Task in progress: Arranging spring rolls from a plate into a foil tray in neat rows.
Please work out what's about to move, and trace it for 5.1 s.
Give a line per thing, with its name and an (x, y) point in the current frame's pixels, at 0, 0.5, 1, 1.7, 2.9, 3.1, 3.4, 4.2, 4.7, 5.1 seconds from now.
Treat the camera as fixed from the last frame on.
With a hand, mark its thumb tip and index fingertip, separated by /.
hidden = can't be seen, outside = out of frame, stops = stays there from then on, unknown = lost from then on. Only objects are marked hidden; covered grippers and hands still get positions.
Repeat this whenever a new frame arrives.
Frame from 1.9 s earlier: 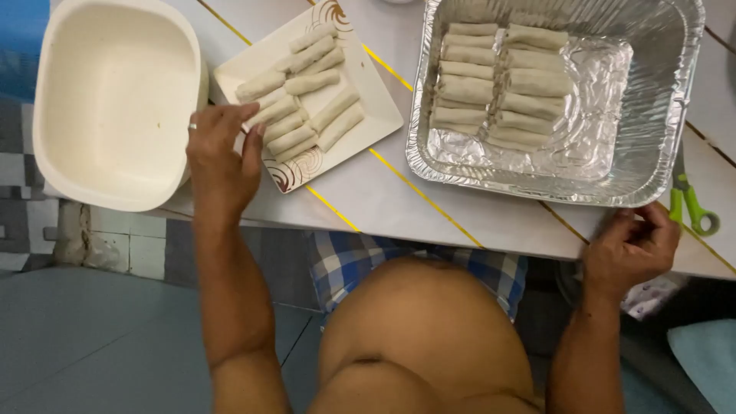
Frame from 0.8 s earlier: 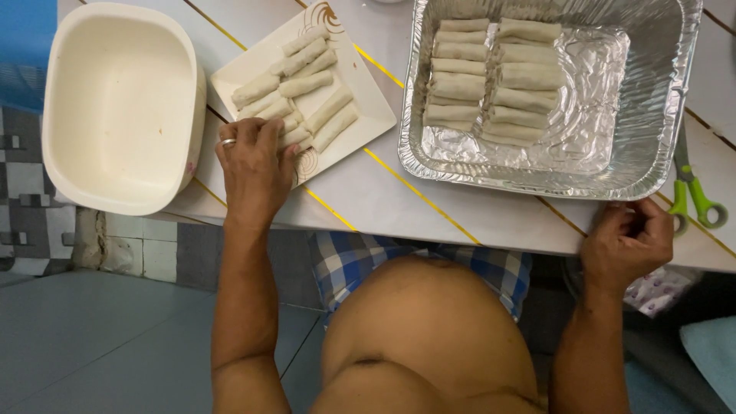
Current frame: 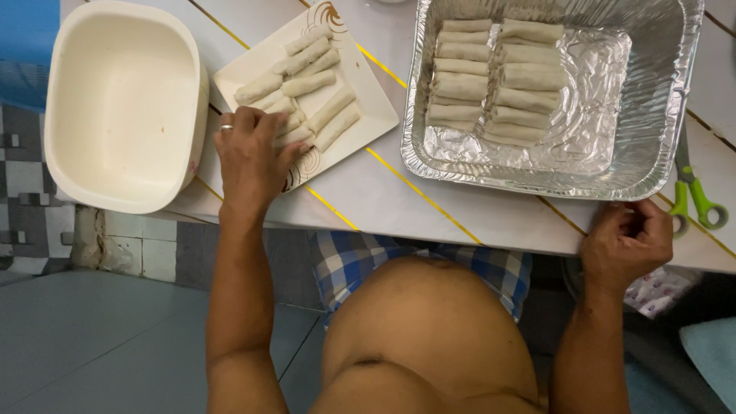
left hand: (305, 145)/(283, 117) (305, 144)/(283, 123) (301, 137)/(285, 123) (305, 145)/(292, 145) (461, 62)/(467, 51) (461, 57)/(469, 48) (465, 59)/(474, 46) (266, 132)/(255, 114) (277, 145)/(270, 127) (286, 144)/(276, 140)
right hand: (629, 204)/(630, 196) (632, 209)/(627, 198) (631, 206)/(627, 199) (628, 206)/(626, 200) (627, 199)/(624, 203) (628, 196)/(622, 207) (627, 195)/(624, 206) (622, 206)/(615, 205) (624, 209)/(619, 201) (621, 208)/(619, 200)

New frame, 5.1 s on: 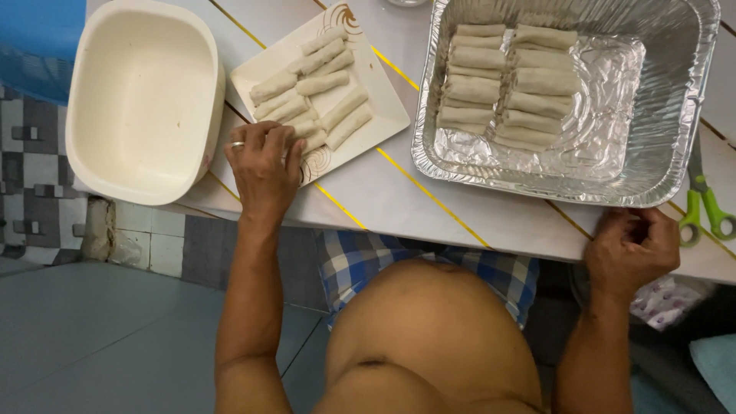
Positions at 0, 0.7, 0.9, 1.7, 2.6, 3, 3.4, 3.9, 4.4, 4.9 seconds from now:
left hand: (301, 140)/(291, 135) (298, 117)/(295, 108) (343, 92)/(345, 85) (478, 72)/(476, 65) (392, 48)/(397, 23) (326, 101)/(319, 82) (262, 148)/(255, 136) (305, 153)/(293, 139) (314, 153)/(292, 132) (300, 140)/(293, 140)
right hand: (634, 215)/(632, 207) (632, 214)/(623, 219) (638, 213)/(629, 218) (640, 207)/(633, 215) (635, 208)/(631, 214) (635, 211)/(628, 217) (627, 217)/(620, 224) (623, 207)/(619, 210) (629, 225)/(619, 239) (615, 207)/(617, 200)

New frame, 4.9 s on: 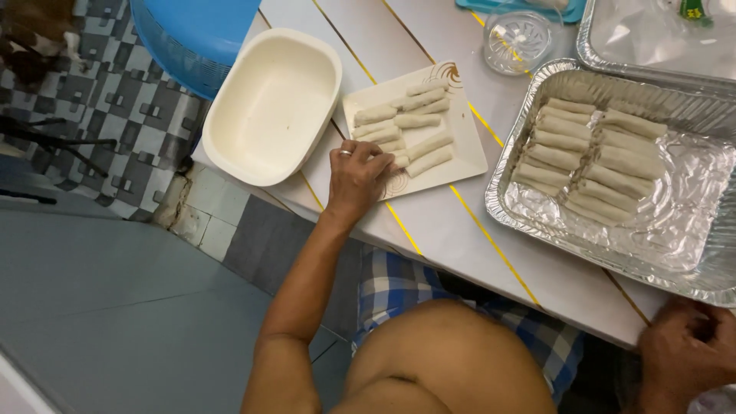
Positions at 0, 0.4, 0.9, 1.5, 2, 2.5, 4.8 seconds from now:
uncooked spring roll: (392, 162) (393, 161) (389, 157) (379, 155) (391, 153) (383, 156) (394, 148)
left hand: (395, 163)/(390, 160) (401, 168)/(390, 165) (388, 160)/(387, 150) (373, 150)/(378, 150) (382, 155)/(388, 157) (379, 157)/(380, 156) (391, 148)/(391, 145)
right hand: (690, 304)/(694, 298) (693, 307)/(695, 302) (698, 302)/(694, 303) (701, 302)/(698, 310) (707, 312)/(702, 307) (699, 326)/(694, 322) unknown

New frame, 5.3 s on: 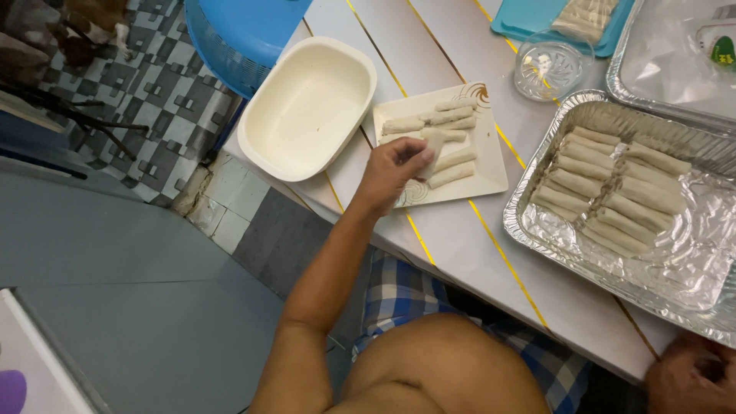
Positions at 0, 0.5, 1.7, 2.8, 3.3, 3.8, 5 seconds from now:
uncooked spring roll: (429, 154) (494, 138) (596, 144) stops
left hand: (433, 154)/(430, 149) (498, 141)/(498, 135) (596, 144)/(590, 142) (587, 122)/(607, 141) (600, 119)/(609, 133) (603, 110)/(619, 112) (385, 150)/(398, 136)
right hand: (696, 389)/(686, 386) (716, 366)/(701, 364) (726, 355)/(714, 369) (724, 349)/(713, 366) (723, 348)/(712, 372) (721, 347)/(709, 366) (710, 349)/(699, 361)

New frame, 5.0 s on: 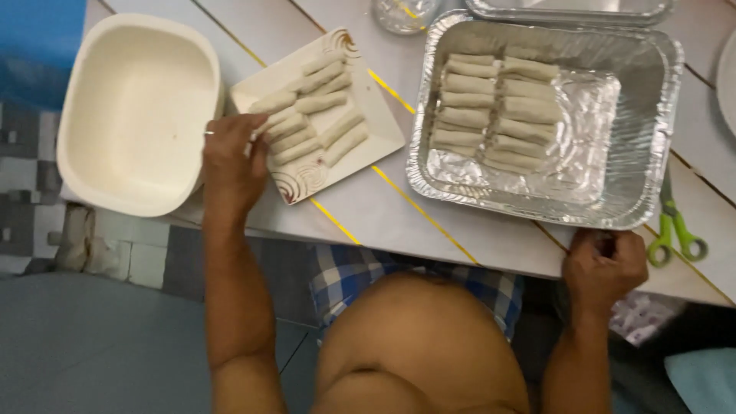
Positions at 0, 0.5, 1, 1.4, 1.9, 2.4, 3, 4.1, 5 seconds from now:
uncooked spring roll: (321, 102) (321, 102) (321, 102) (321, 102) (321, 102) (321, 102) (327, 102) (382, 75) (538, 69)
left hand: (259, 138)/(266, 118) (291, 145)/(282, 119) (294, 142)/(288, 125) (292, 143)/(289, 126) (257, 141)/(265, 117) (292, 142)/(289, 119) (312, 106)/(323, 104) (382, 82)/(387, 71) (531, 65)/(539, 70)

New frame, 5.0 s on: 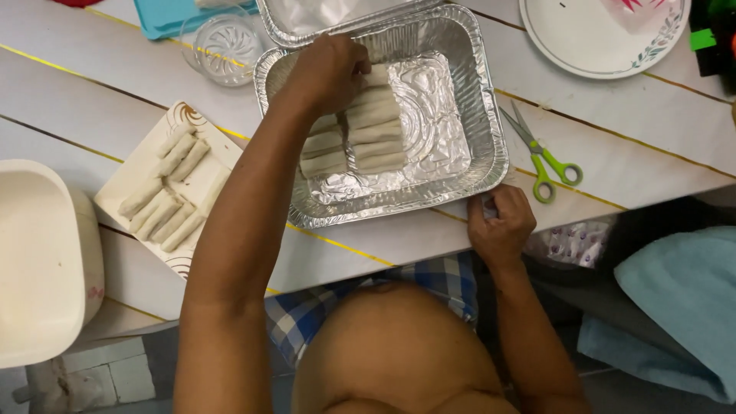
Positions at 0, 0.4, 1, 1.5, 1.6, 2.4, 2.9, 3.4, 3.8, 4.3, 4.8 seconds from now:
uncooked spring roll: (226, 189) (226, 189) (226, 189) (226, 189) (226, 189) (226, 189) (226, 189) (223, 195) (223, 193) (240, 155) (365, 55)
left hand: (353, 75)/(364, 76) (358, 75)/(357, 65) (254, 157)/(251, 135) (127, 272)/(120, 260) (132, 283)/(126, 273) (125, 272)/(113, 265) (127, 273)/(120, 266) (128, 272)/(119, 268) (135, 266)/(125, 264) (128, 274)/(123, 264) (135, 268)/(130, 263)
right hand: (481, 189)/(485, 206) (480, 190)/(485, 206) (476, 190)/(480, 207) (474, 193)/(473, 201) (473, 196)/(471, 198) (410, 198)/(410, 192) (194, 207)/(181, 207) (203, 197)/(199, 199) (204, 191)/(201, 196) (236, 159)/(213, 157) (357, 61)/(354, 51)

